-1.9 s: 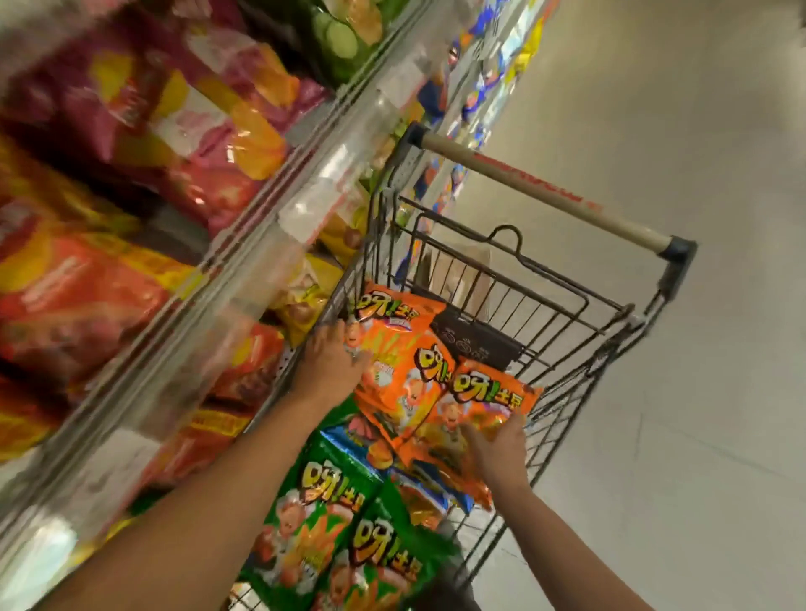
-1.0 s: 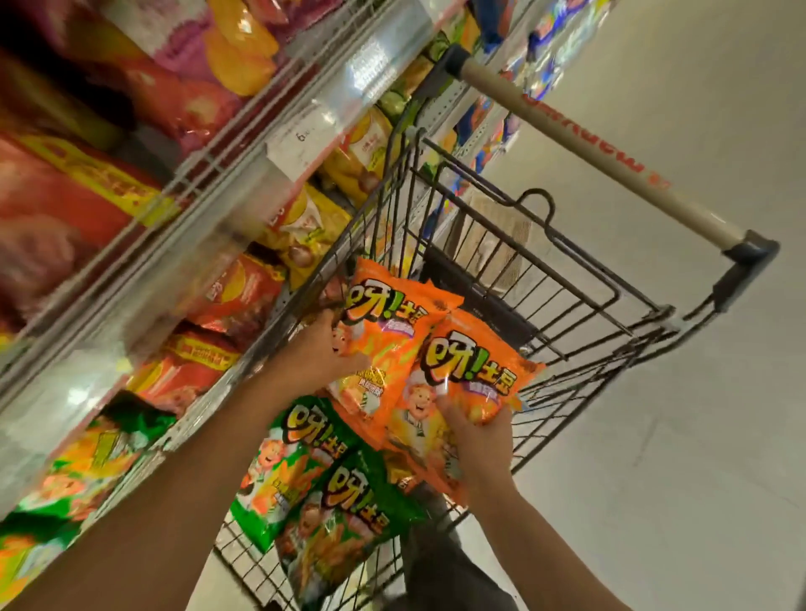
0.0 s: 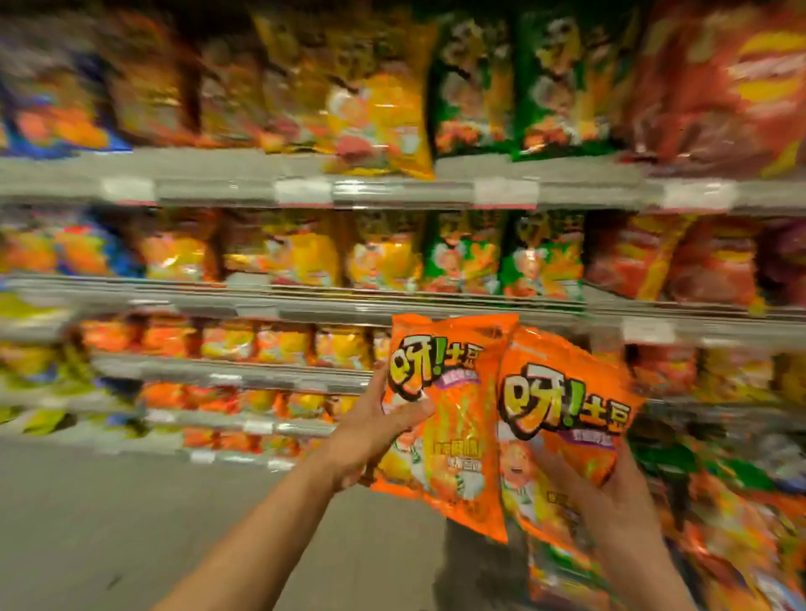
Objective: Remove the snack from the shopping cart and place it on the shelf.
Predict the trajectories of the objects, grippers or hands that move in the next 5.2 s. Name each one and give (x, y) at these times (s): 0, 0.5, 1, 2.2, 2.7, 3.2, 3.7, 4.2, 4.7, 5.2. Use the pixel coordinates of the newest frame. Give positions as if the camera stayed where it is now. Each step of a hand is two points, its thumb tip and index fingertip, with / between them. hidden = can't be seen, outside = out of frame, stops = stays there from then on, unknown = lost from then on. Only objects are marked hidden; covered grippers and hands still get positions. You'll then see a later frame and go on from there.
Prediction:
orange potato snack bag: (443, 416) (230, 448) (125, 410) (70, 97) (106, 111) (50, 96) hidden hidden hidden hidden
orange potato snack bag: (560, 435) (392, 435) (269, 392) (186, 107) (213, 124) stops
left hand: (440, 407)/(426, 364) (218, 454)/(200, 408) (116, 411)/(108, 373) (61, 75)/(63, 84) (94, 97)/(102, 105) (115, 133)/(82, 82) (397, 334)/(422, 312) (580, 443)/(585, 428) (637, 440)/(638, 423) (665, 429)/(649, 457)
right hand: (536, 453)/(566, 420) (367, 463)/(398, 408) (240, 415)/(280, 365) (182, 95)/(196, 82) (201, 110)/(236, 106) (198, 151)/(209, 112) (458, 405)/(490, 390) (672, 568)/(703, 564) (735, 522)/(745, 532) (749, 535)/(730, 545)

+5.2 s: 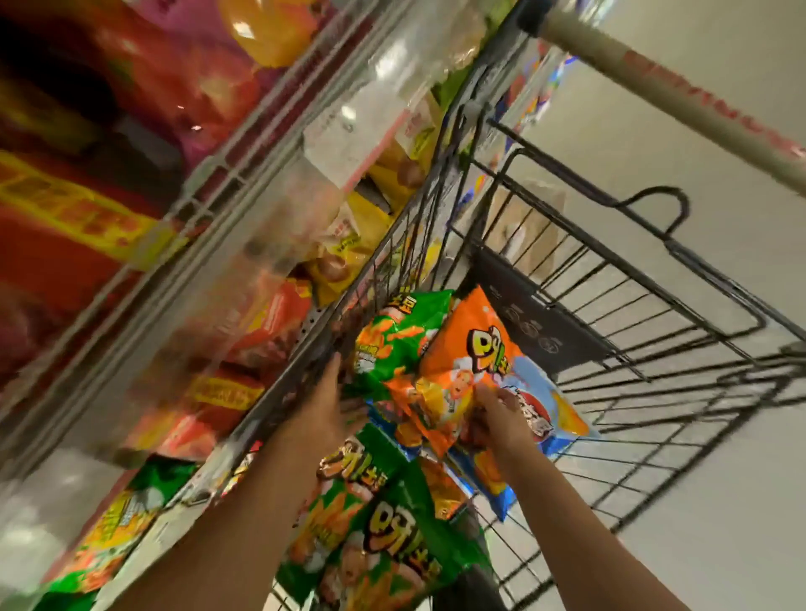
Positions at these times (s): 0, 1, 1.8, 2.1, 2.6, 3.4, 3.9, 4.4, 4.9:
orange potato snack bag: (456, 368) (521, 473) outside hidden hidden hidden hidden hidden hidden
green potato snack bag: (393, 343) (403, 406) outside hidden hidden hidden hidden hidden hidden
left hand: (344, 355)/(363, 385) (359, 458)/(368, 449) outside unknown
right hand: (477, 386)/(473, 399) (533, 468)/(523, 436) unknown

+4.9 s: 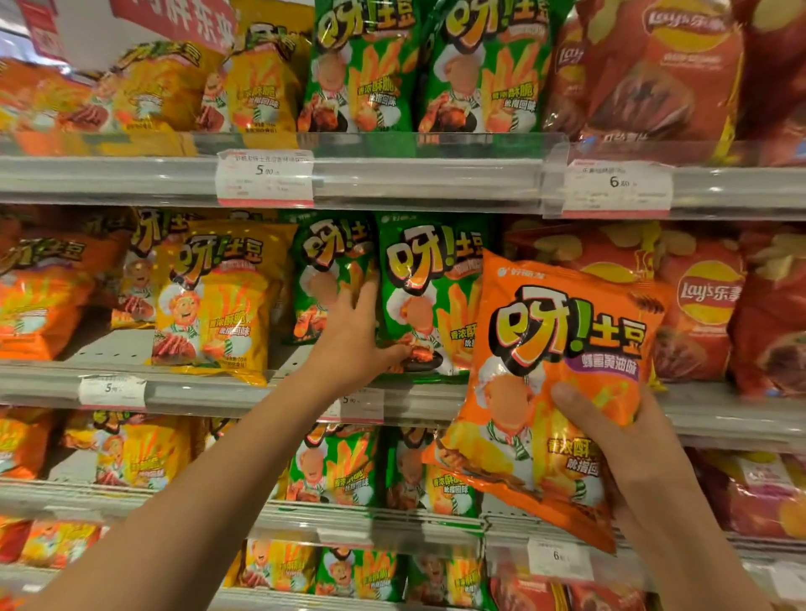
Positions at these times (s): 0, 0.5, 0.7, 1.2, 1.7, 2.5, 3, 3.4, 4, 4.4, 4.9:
orange potato snack bag: (554, 391) (528, 401) (501, 398) (209, 462) outside (19, 442) (61, 445) (57, 443) (44, 434) (54, 440) (43, 436)
green potato snack bag: (431, 296) (437, 280) (426, 275) (426, 275) hidden hidden hidden hidden hidden hidden hidden
left hand: (415, 333)/(388, 271) (466, 322)/(463, 252) (426, 347)/(412, 285) (155, 502)/(163, 456) outside (9, 442)/outside outside outside (4, 478)/(36, 433) (11, 497)/(47, 449) (16, 516)/(39, 452)
right hand: (555, 396)/(571, 356) (538, 409)/(553, 361) (504, 406)/(525, 357) (184, 497)/(227, 428) outside/(6, 500) (36, 415)/(59, 388) (72, 421)/(88, 416) (69, 419)/(82, 414) (63, 414)/(96, 399) (62, 414)/(111, 398) (47, 424)/(79, 402)

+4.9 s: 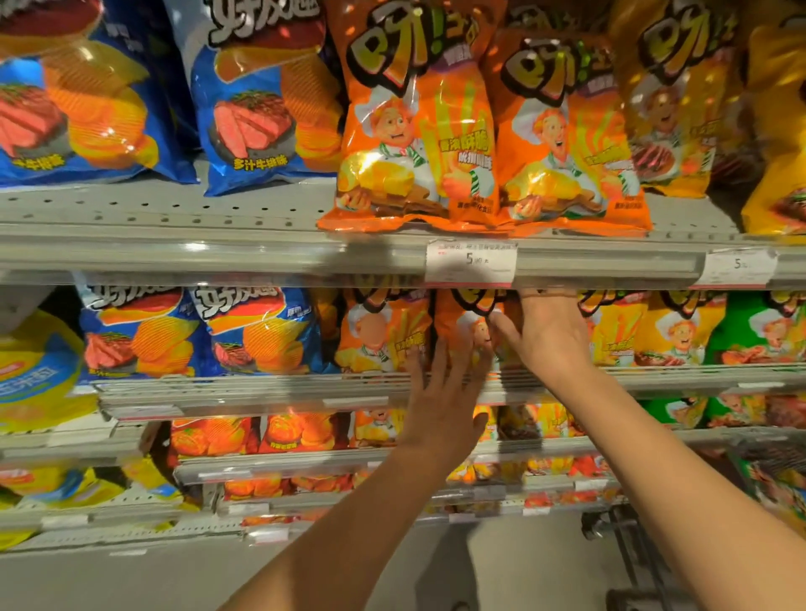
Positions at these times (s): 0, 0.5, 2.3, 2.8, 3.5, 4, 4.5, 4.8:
left hand: (487, 408)/(481, 344) (504, 410)/(489, 349) (803, 509)/(774, 480) outside/(787, 502) outside outside outside outside
right hand: (496, 314)/(517, 286) (496, 330)/(513, 300) outside unknown

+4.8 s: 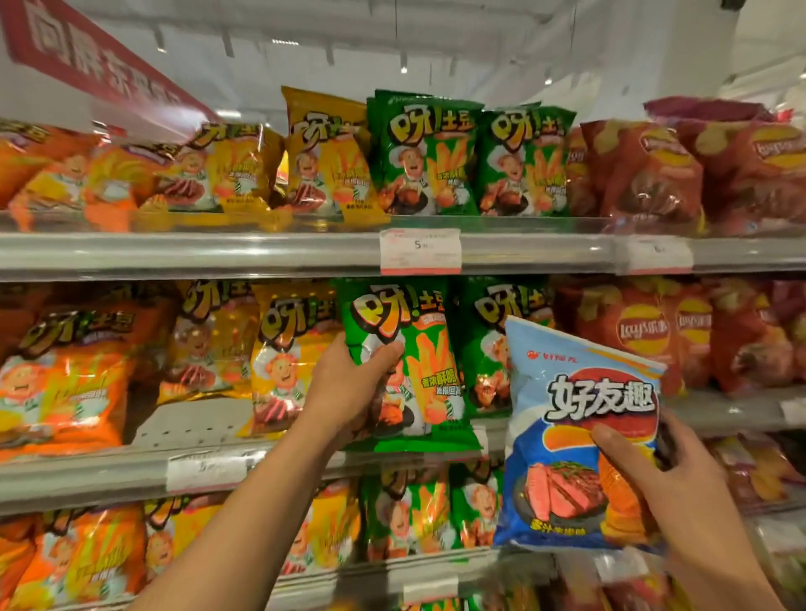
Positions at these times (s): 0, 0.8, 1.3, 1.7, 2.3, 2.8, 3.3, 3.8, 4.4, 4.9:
green potato snack bag: (405, 363) (410, 346) (402, 344) (401, 351) stops
blue chip bag: (582, 438) (542, 371) (510, 373) (438, 385) outside outside outside outside outside outside
left hand: (398, 344)/(390, 344) (409, 340)/(389, 324) (431, 374)/(414, 330) (331, 370)/(291, 331) outside outside outside outside outside outside
right hand: (604, 430)/(617, 403) (557, 375)/(564, 341) (524, 377)/(536, 344) (448, 389)/(462, 349) outside outside outside outside outside outside

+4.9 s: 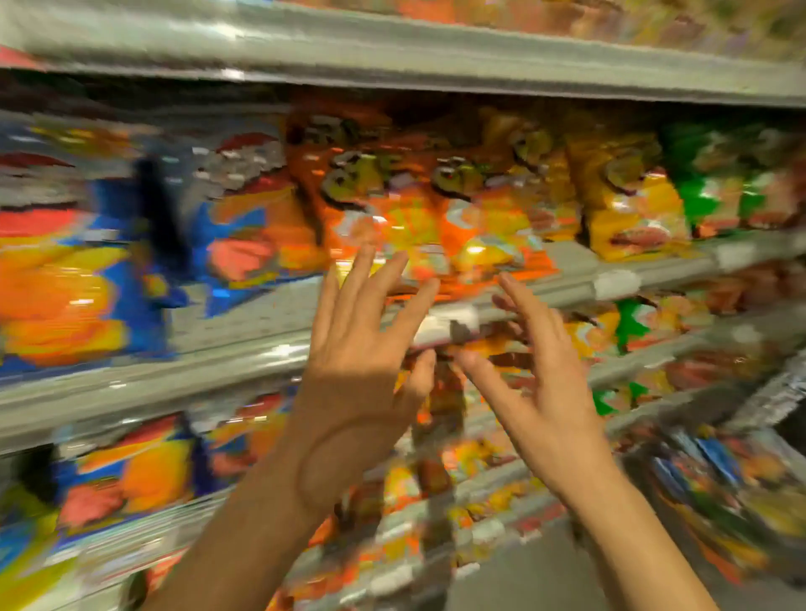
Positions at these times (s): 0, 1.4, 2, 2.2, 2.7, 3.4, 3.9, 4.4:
green potato snack bag: hidden (795, 475) (780, 523) (781, 515) (805, 462) outside outside (537, 475)
blue chip bag: hidden (797, 417) (775, 445) (768, 448) outside outside (697, 293) (533, 272)
left hand: (453, 358)/(460, 294) (758, 458)/(736, 439) (772, 512)/(721, 495) (779, 506)/(743, 498) (800, 462)/(766, 453) (777, 500)/(718, 476) (729, 608)/(635, 558) (463, 502)/(416, 518)
right hand: (489, 355)/(525, 281) outside (770, 465)/(768, 465) (767, 464)/(762, 474) outside outside (769, 308)/(747, 280) (579, 249)/(558, 242)

